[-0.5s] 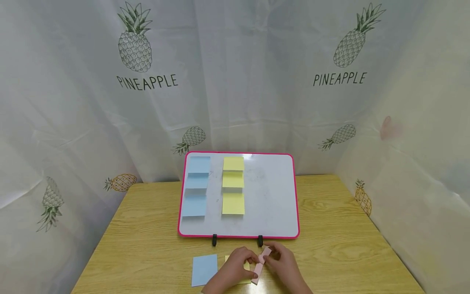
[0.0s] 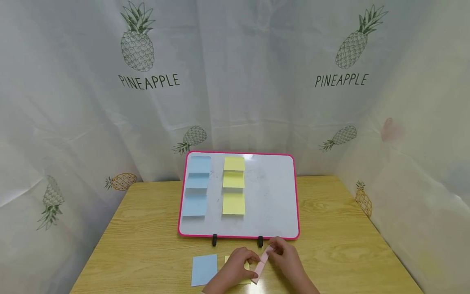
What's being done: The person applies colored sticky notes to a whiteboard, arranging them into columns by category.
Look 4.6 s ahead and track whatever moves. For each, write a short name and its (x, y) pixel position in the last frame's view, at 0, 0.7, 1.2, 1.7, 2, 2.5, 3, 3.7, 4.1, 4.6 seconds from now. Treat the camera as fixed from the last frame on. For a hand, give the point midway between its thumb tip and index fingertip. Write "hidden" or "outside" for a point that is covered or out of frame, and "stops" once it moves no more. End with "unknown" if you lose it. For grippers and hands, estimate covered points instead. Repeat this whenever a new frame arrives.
pink sticky note strip: (266, 255) (270, 248) (273, 239) (272, 220) (271, 203) (266, 179) (263, 168) stops
left hand: (261, 276) (263, 275) (263, 275) (262, 273) (263, 255) (259, 213) (251, 185) (254, 173) (259, 173) (262, 174)
right hand: (270, 252) (274, 245) (277, 237) (278, 219) (276, 206) (269, 186) (264, 174) (262, 175) (262, 177) (271, 187)

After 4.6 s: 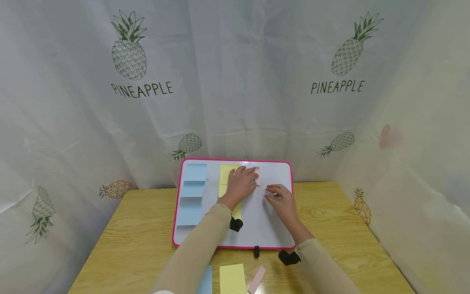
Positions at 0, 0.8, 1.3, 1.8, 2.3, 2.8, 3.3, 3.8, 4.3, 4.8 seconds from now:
left hand: (258, 181) (264, 180) (266, 186) (267, 197) (266, 213) (263, 230) (256, 253) (252, 279) (254, 293) (255, 291)
right hand: (267, 195) (277, 207) (276, 210) (277, 214) (275, 222) (272, 237) (267, 259) (266, 273) (263, 278) (263, 280)

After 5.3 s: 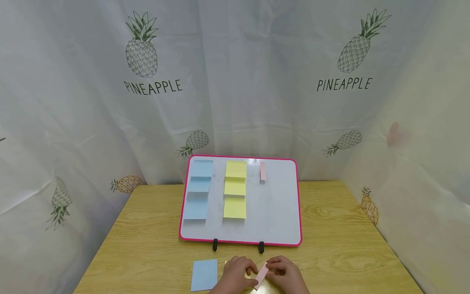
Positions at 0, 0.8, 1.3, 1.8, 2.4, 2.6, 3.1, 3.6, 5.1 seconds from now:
pink sticky note strip: (261, 274) (262, 273) (262, 271) (264, 261) (268, 258) (268, 260) (267, 262) (268, 260) (270, 251)
right hand: (266, 275) (266, 276) (266, 274) (266, 270) (270, 263) (270, 266) (269, 264) (270, 260) (274, 247)

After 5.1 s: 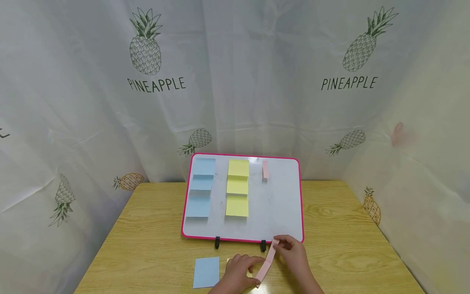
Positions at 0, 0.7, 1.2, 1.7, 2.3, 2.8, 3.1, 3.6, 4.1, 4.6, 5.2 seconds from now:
pink sticky note strip: (272, 250) (279, 242) (281, 229) (276, 207) (268, 191) (266, 187) (265, 188) (265, 193) stops
left hand: (266, 278) (266, 278) (264, 274) (263, 247) (258, 205) (259, 195) (262, 195) (266, 195) (268, 197) (269, 195) (272, 196)
right hand: (276, 246) (283, 239) (286, 224) (281, 210) (271, 198) (267, 196) (267, 196) (267, 201) (274, 210) (278, 216) (280, 217)

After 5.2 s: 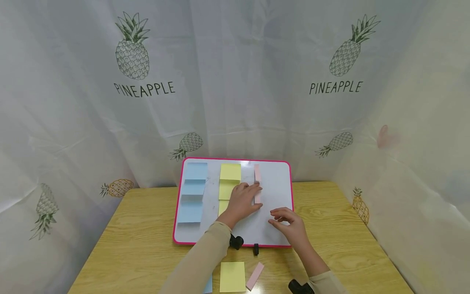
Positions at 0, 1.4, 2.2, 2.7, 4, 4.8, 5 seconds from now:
left hand: (263, 199) (265, 226) (255, 253) (254, 275) (255, 287) stops
right hand: (272, 220) (270, 237) (266, 259) (263, 267) (260, 273) stops

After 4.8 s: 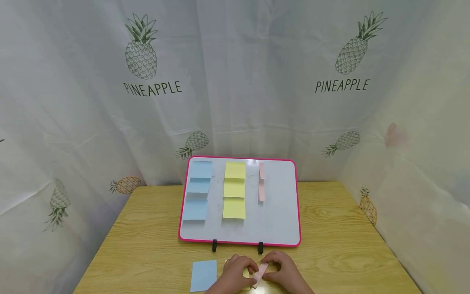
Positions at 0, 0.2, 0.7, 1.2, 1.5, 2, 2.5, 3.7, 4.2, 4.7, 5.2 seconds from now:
pink sticky note strip: (260, 273) (260, 272) (261, 270) (262, 262) (265, 260) (266, 257) (266, 261) (269, 257) (269, 254) (271, 251) (278, 237)
right hand: (262, 274) (262, 274) (262, 272) (263, 271) (264, 270) (266, 262) (267, 264) (272, 255) (273, 251) (275, 248) (283, 237)

